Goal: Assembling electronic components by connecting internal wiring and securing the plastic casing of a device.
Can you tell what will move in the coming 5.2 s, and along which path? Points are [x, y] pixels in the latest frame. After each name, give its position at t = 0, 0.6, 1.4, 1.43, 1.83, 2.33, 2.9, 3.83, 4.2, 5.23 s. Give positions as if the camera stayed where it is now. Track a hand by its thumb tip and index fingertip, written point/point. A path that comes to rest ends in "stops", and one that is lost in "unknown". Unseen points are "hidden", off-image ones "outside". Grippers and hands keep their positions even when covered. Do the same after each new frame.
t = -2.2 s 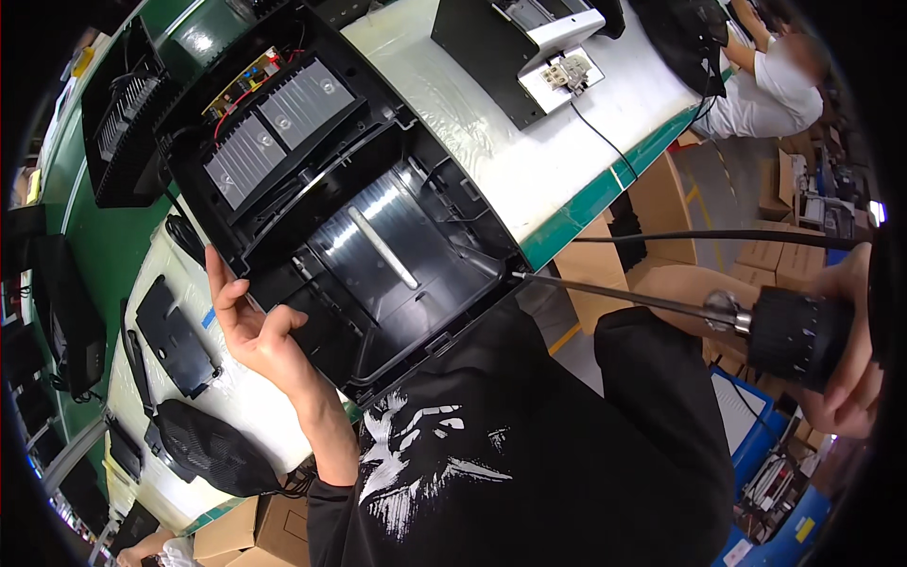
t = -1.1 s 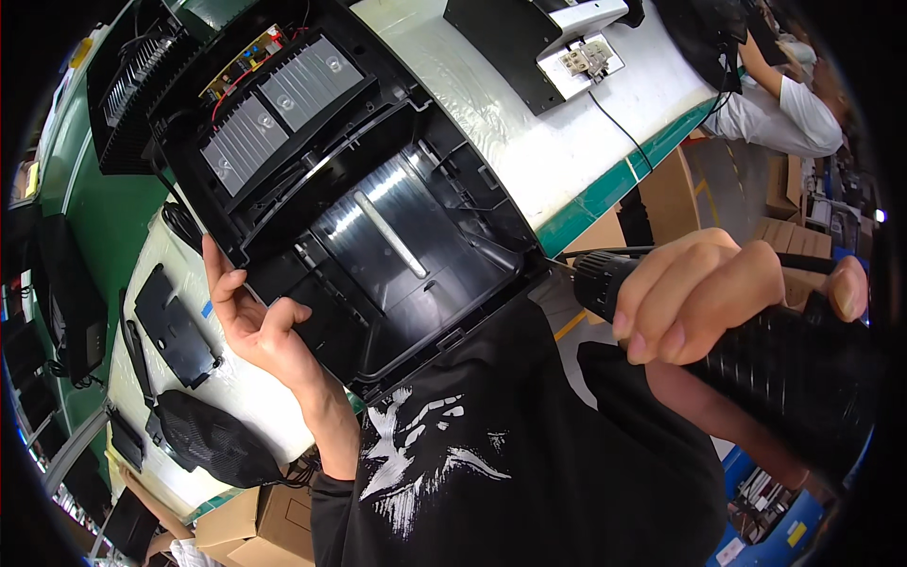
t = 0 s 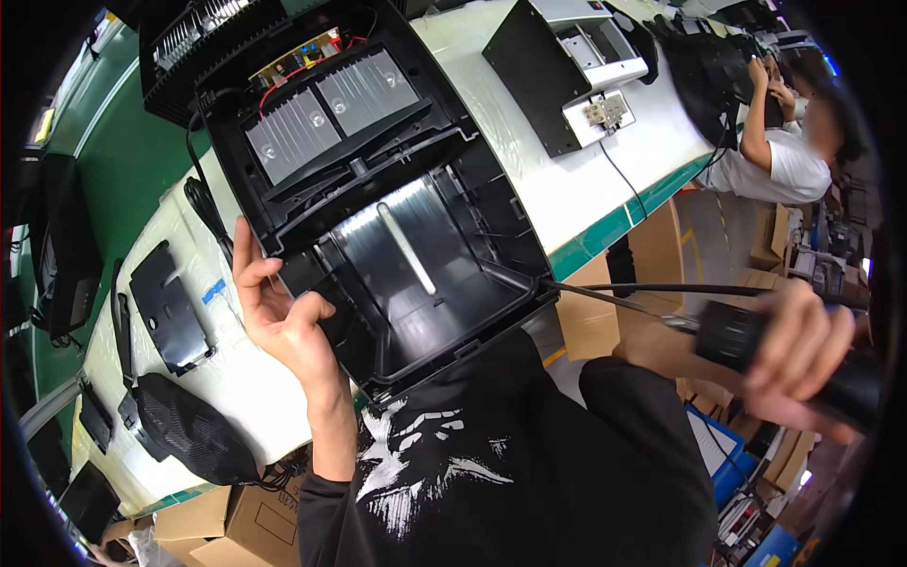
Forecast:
black plastic device casing: [371, 191] [363, 188] [353, 195] [358, 194] [366, 195] [361, 194] [366, 191] [355, 185] [356, 181] [353, 198]
black electric screwdriver: [772, 354] [776, 173] [818, 189] [835, 230] [753, 462] [583, 545] [435, 550] [383, 542] [557, 526] [617, 143]
left hand: [312, 304]/[272, 265] [310, 312]/[270, 279] [321, 296]/[292, 267] [323, 291]/[297, 264] [329, 281]/[316, 257] [330, 279]/[317, 254] [335, 281]/[320, 251] [341, 286]/[324, 260] [337, 280]/[316, 247] [265, 283]/[223, 248]
right hand: [835, 454]/[853, 358] [832, 243]/[777, 141] unknown

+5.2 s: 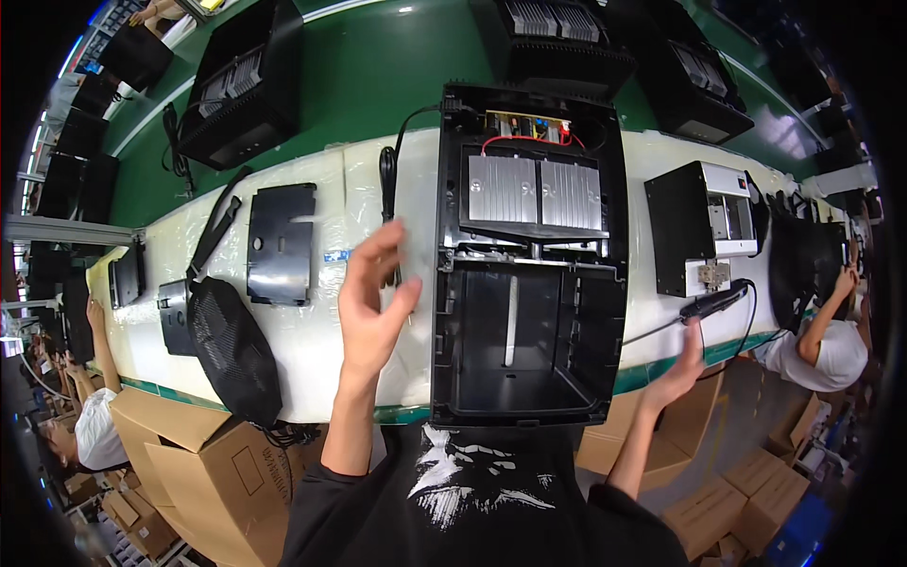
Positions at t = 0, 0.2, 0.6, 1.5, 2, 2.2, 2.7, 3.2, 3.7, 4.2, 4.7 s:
black plastic device casing: [527, 258] [530, 259] [522, 221] outside outside stops
black plastic device casing: [241, 88] [241, 88] [241, 88] [241, 88] [241, 88] [241, 88] [281, 64] [280, 80] [320, 177] [446, 258] [494, 257]
left hand: [418, 280]/[395, 228] [410, 243]/[389, 199] [446, 273]/[452, 228] outside outside [404, 35]/[428, 33] [271, 112]/[269, 83] [250, 97]/[248, 69] [306, 214]/[290, 161] [474, 426]/[505, 401] [492, 443]/[501, 442]
right hand: [690, 356]/[691, 327] [602, 421]/[597, 357] [627, 392]/[646, 304] [483, 316]/[483, 299] [490, 317]/[489, 307] [495, 314]/[494, 305] [491, 314]/[490, 307] [487, 309]/[488, 300] [492, 314]/[493, 305] [576, 273]/[557, 232] [332, 355]/[374, 315]

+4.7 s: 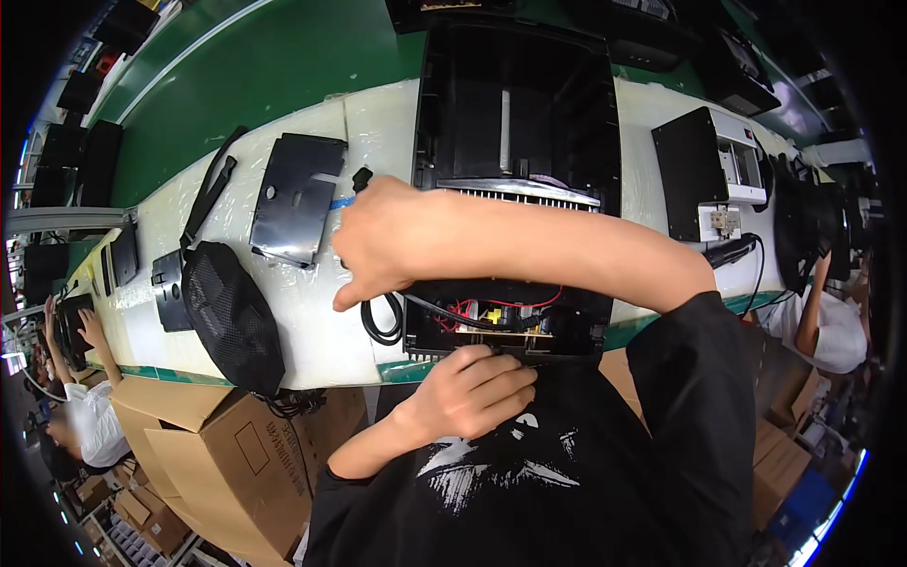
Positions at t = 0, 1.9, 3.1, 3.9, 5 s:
flat black plastic panel: [298, 198] [298, 198] [298, 198] [298, 205] [517, 149]
left hand: [517, 391]/[527, 390] [578, 348]/[588, 327] [446, 240]/[450, 193] [291, 210]/[256, 182] [391, 164]/[392, 142]
right hand: [342, 300]/[386, 257] [595, 364]/[605, 359] [623, 315]/[614, 265] [611, 304]/[611, 245] [595, 176]/[625, 117]

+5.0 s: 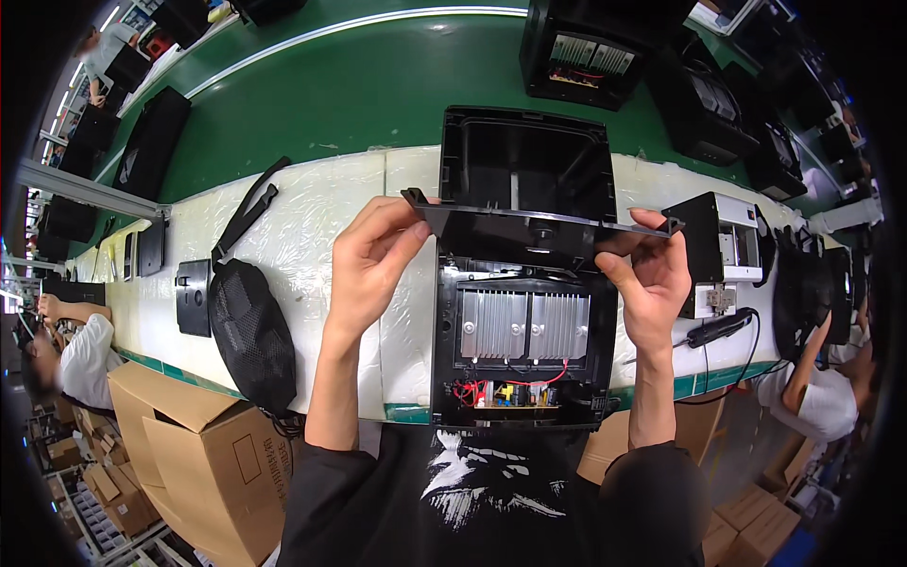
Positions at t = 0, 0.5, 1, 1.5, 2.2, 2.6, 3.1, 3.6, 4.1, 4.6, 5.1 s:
black electric screwdriver: [717, 329] [717, 329] [717, 329] [717, 329] [717, 329] [717, 329] [717, 329] [708, 325] [796, 420] [809, 399] [830, 252]
black plastic device casing: [524, 276] [524, 276] [524, 276] [524, 276] [524, 276] [524, 276] [524, 276] [524, 276] [519, 267] [506, 266] [540, 259]
flat black plastic panel: [531, 234] [528, 233] [528, 241] [529, 243] [557, 249] [547, 251] [546, 255] [548, 253] [557, 248] stops
left hand: [422, 233]/[425, 213] [410, 236]/[409, 225] [406, 235]/[406, 226] [403, 235]/[404, 223] [504, 261]/[537, 229] [509, 257]/[532, 244] [520, 266]/[538, 247] [524, 269]/[530, 249] [433, 330]/[406, 264] [416, 354]/[395, 272] [454, 337]/[435, 249]
right hand: [598, 262]/[629, 210] [597, 249]/[626, 212] [593, 260]/[620, 241] [589, 261]/[617, 250] [580, 266]/[594, 245] [575, 262]/[588, 250] [623, 272]/[643, 251] [717, 314]/[715, 335] [821, 417]/[832, 391] [823, 445]/[825, 375] [851, 239]/[825, 232]

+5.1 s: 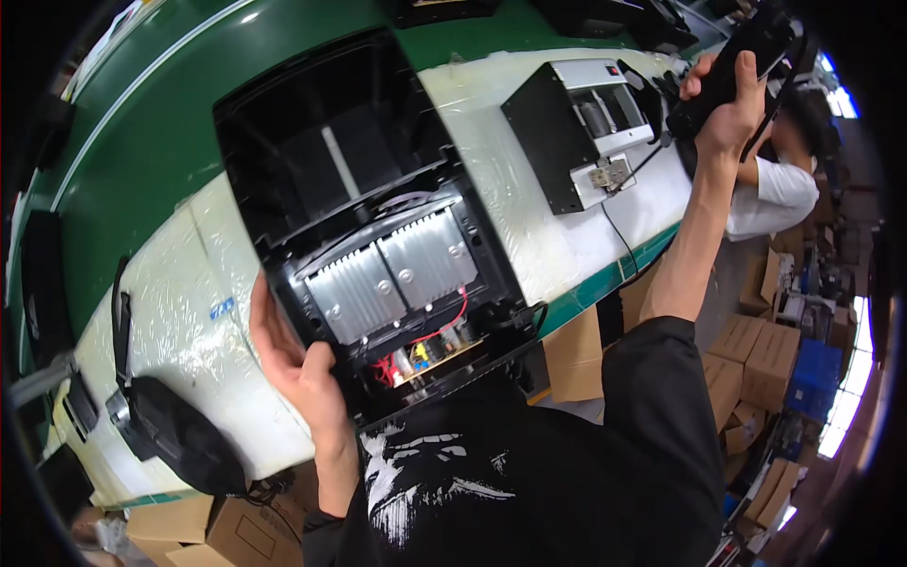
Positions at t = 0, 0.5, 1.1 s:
black electric screwdriver: [723, 82] [799, 402] [666, 413]
right hand: [747, 62]/[709, 63] [839, 467]/[843, 427] [689, 525]/[793, 373]

